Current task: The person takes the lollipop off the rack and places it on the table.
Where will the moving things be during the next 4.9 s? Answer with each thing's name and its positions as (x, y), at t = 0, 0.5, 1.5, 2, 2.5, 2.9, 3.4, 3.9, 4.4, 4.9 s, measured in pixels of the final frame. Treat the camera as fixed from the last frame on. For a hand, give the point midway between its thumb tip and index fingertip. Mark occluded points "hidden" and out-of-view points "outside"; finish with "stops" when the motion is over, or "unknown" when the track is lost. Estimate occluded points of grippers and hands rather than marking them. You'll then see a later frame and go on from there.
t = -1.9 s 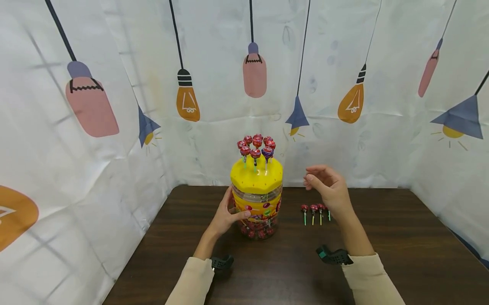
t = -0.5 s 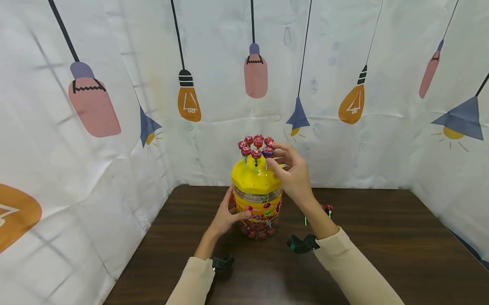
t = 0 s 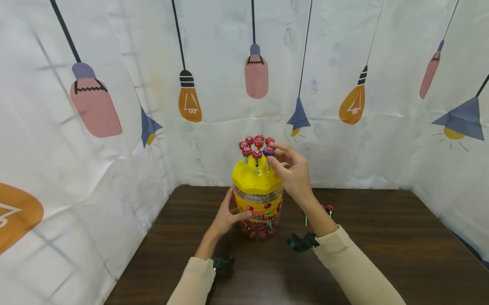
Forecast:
purple lollipop: (268, 154) (269, 150) (291, 162) (302, 171) (313, 182) (324, 183) (328, 186) (333, 191) (338, 197) (338, 204)
right hand: (261, 151) (262, 148) (286, 159) (298, 168) (309, 181) (320, 181) (324, 185) (329, 190) (334, 197) (334, 203)

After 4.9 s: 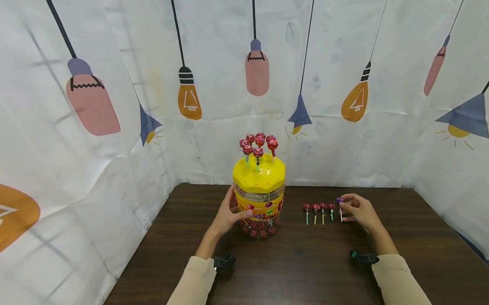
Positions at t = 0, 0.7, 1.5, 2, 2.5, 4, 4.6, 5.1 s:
red lollipop with white stick: (273, 147) (273, 147) (273, 147) (273, 147) (273, 147) (273, 146) (286, 142) (297, 158)
right hand: (336, 202) (334, 209) (338, 196) (323, 184) (303, 178) (265, 144) (278, 138) (290, 156)

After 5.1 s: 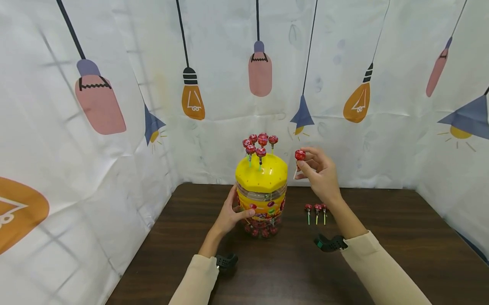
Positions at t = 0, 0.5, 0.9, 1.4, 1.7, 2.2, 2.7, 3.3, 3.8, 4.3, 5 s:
red lollipop with white stick: (300, 158) (310, 181) (316, 192) (314, 206) (312, 212) (311, 218) (311, 222) stops
right hand: (293, 156) (303, 180) (309, 192) (308, 206) (306, 211) (304, 219) (304, 222) (303, 226) (306, 220) (301, 179) (258, 151)

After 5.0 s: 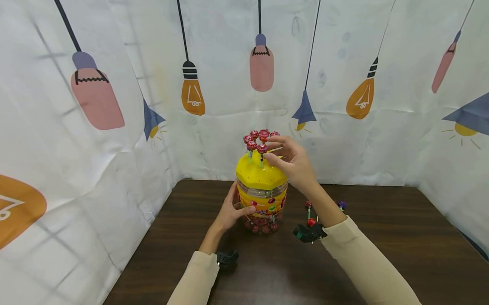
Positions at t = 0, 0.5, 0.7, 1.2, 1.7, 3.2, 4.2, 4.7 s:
dark pink lollipop with green stick: (262, 151) (260, 151) (261, 151) (266, 147) (277, 174) (318, 203) (324, 211) (323, 218)
right hand: (259, 148) (253, 149) (253, 149) (261, 144) (272, 171) (314, 202) (318, 211) (316, 218)

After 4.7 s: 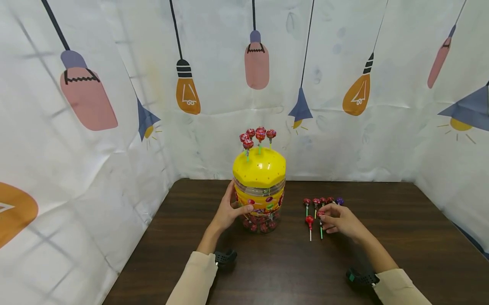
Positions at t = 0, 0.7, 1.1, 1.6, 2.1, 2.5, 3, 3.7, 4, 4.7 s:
dark pink lollipop with green stick: (321, 216) (319, 219) (318, 221) (318, 225) stops
dark pink lollipop with yellow stick: (271, 136) (271, 136) (271, 136) (271, 136) (271, 136) (271, 136) (271, 136) (270, 133) (274, 127) (288, 141)
right hand: (314, 216) (312, 219) (311, 220) (314, 216) (309, 196) (289, 161) (267, 135) (263, 130) (265, 125) (279, 139)

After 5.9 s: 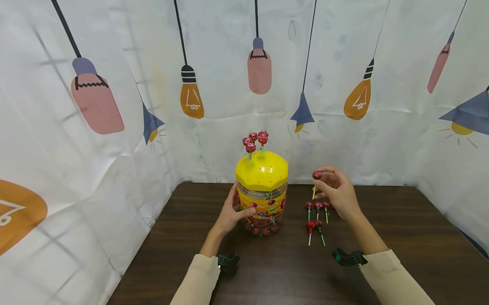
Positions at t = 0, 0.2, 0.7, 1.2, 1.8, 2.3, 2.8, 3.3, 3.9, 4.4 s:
dark pink lollipop with yellow stick: (317, 178) (320, 184) (326, 200) (332, 207) (333, 212) (331, 220) (328, 224) stops
right hand: (310, 177) (313, 184) (320, 201) (326, 208) (326, 213) (324, 221) (322, 225) (323, 226) (320, 209) (298, 175)

